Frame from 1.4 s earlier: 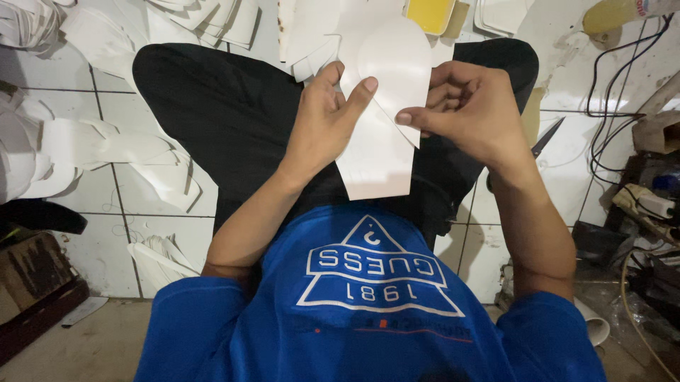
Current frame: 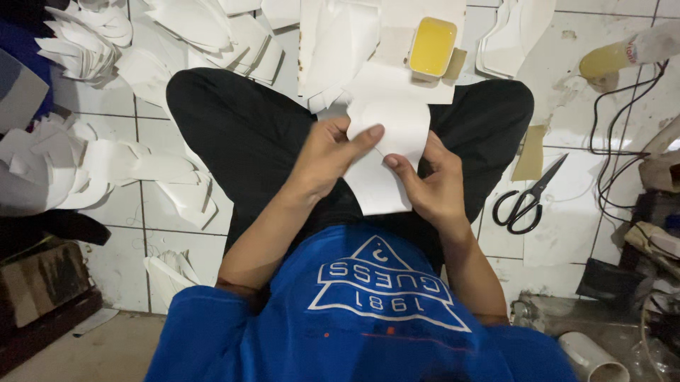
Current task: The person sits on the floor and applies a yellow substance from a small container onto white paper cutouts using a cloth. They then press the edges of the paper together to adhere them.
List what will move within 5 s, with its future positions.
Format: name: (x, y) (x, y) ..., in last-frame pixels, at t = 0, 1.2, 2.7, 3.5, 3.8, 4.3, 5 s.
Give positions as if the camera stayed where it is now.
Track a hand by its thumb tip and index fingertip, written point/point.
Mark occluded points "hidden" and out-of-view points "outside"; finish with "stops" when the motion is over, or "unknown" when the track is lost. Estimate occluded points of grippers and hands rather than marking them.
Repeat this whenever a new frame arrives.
glued white paper cutout assembly: (389, 129) (403, 141) outside (526, 10) stops
left hand: (393, 129)/(377, 141) (379, 158)/(358, 154) (459, 156)/(506, 185) outside outside outside outside
right hand: (385, 153)/(397, 150) (431, 133)/(436, 148) outside (558, 52)/(572, 44) (556, 44)/(564, 38) (563, 44)/(569, 40) (383, 22)/(356, 5)

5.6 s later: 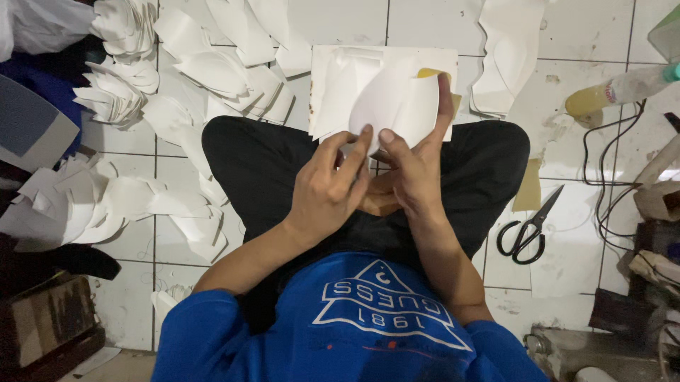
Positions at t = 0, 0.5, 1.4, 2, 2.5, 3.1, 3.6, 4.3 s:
leaf-shaped white paper cutout: (380, 108) (368, 169) (362, 185) (462, 227) (465, 175) (437, 178) (439, 183) (434, 183)
long curved white paper cutout: (416, 106) (407, 123) (396, 154) (369, 151) (370, 150) (386, 148) (391, 150) (394, 150)
left hand: (362, 160)/(371, 128) (375, 169)/(379, 145) (341, 145)/(384, 156) (355, 142)/(355, 140) (361, 170)/(369, 135) (373, 183)/(388, 146) (373, 185)/(391, 150) (376, 189)/(393, 151)
right hand: (383, 135)/(433, 81) (389, 158)/(443, 83) (376, 190)/(385, 180) (466, 251)/(454, 221) (454, 192)/(473, 154) (416, 185)/(432, 181) (419, 191)/(435, 192) (414, 190)/(429, 190)

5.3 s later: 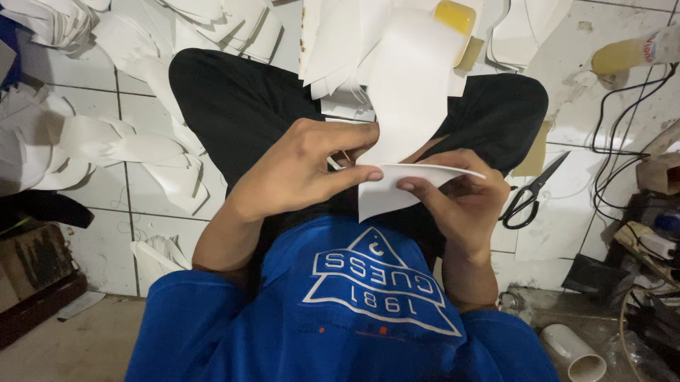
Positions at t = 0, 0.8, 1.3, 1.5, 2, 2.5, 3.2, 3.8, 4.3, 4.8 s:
leaf-shaped white paper cutout: (409, 183) (389, 182) (386, 180) (387, 177) (388, 174) (388, 165) (412, 151) (409, 143) (416, 123) (420, 120)
long curved white paper cutout: (409, 117) (416, 128) (414, 129) (412, 127) (409, 132) (404, 118) (419, 97) (411, 86) (382, 108) (378, 109)
left hand: (380, 177)/(373, 151) (383, 176)/(377, 151) (399, 178)/(390, 150) (393, 172)/(385, 155) (390, 171)/(385, 153) (388, 162)/(379, 141) (384, 152)/(373, 153) (391, 138)/(377, 145) (394, 152)/(386, 135) (382, 121)/(372, 151)
right hand: (402, 179)/(422, 168) (408, 177)/(413, 176) (410, 171)/(419, 169) (411, 172)/(423, 173) (409, 167)/(428, 167) (422, 148)/(421, 164) (478, 101)/(445, 115) (409, 119)/(425, 91) (401, 121)/(408, 93) (403, 130)/(421, 97)

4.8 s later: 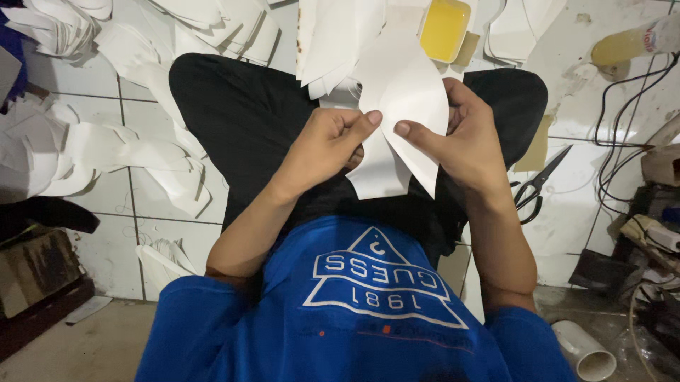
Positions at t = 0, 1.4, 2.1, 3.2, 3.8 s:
leaf-shaped white paper cutout: (414, 115) (416, 99) (407, 87) (426, 134) (424, 157)
long curved white paper cutout: (373, 104) (375, 98) (371, 103) (420, 88) (432, 107)
left hand: (376, 116)/(368, 147) (391, 110)/(350, 132) (401, 114)/(393, 115) (398, 140)/(397, 132) (405, 158)/(393, 144)
right hand: (397, 125)/(415, 92) (413, 138)/(431, 110) (412, 131)/(432, 109) (418, 155)/(430, 110) (413, 143)/(418, 127)

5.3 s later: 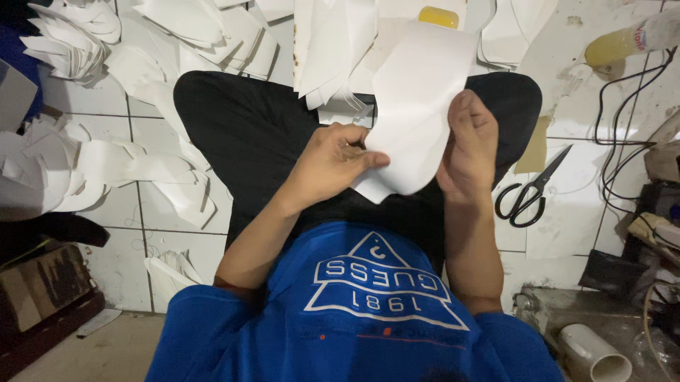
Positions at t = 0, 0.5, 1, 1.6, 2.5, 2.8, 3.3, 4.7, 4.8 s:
leaf-shaped white paper cutout: (412, 154) (394, 115) (397, 125) outside outside stops
long curved white paper cutout: (412, 98) (358, 115) (366, 139) outside outside stops
leaf-shaped white paper cutout: hidden hidden hidden hidden outside outside outside (490, 50) (483, 41)
left hand: (390, 157)/(373, 154) (378, 124)/(364, 135) (400, 121)/(383, 130) (283, 71)/(287, 74) outside outside outside unknown
right hand: (470, 93)/(445, 104) (375, 148)/(393, 122) (397, 166)/(410, 135) outside (545, 37)/(552, 32) (579, 12)/(580, 9) outside (489, 16)/(482, 25) outside/(476, 10)

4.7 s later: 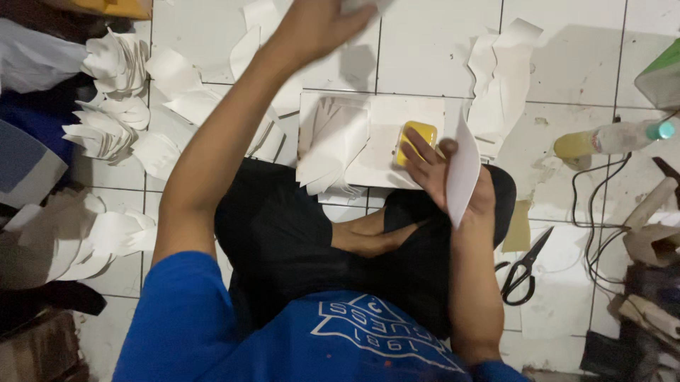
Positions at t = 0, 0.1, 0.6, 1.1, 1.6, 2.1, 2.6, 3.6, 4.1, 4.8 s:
leaf-shaped white paper cutout: (462, 170) (454, 168) (385, 278) (383, 296) (413, 356) (492, 180) (421, 241) (412, 266) (407, 270) (402, 281)
long curved white paper cutout: hidden (343, 36) (350, 233) (336, 212) (378, 327) (337, 245) (342, 245) (360, 240) (361, 241) (365, 236)
right hand: (460, 144)/(454, 151) (454, 129)/(446, 147) (381, 283)/(370, 270) (379, 303)/(371, 292) (412, 360)/(409, 339) (479, 188)/(468, 172) (404, 255)/(421, 252) (387, 265)/(419, 255) (382, 268)/(413, 261) (377, 276)/(405, 269)

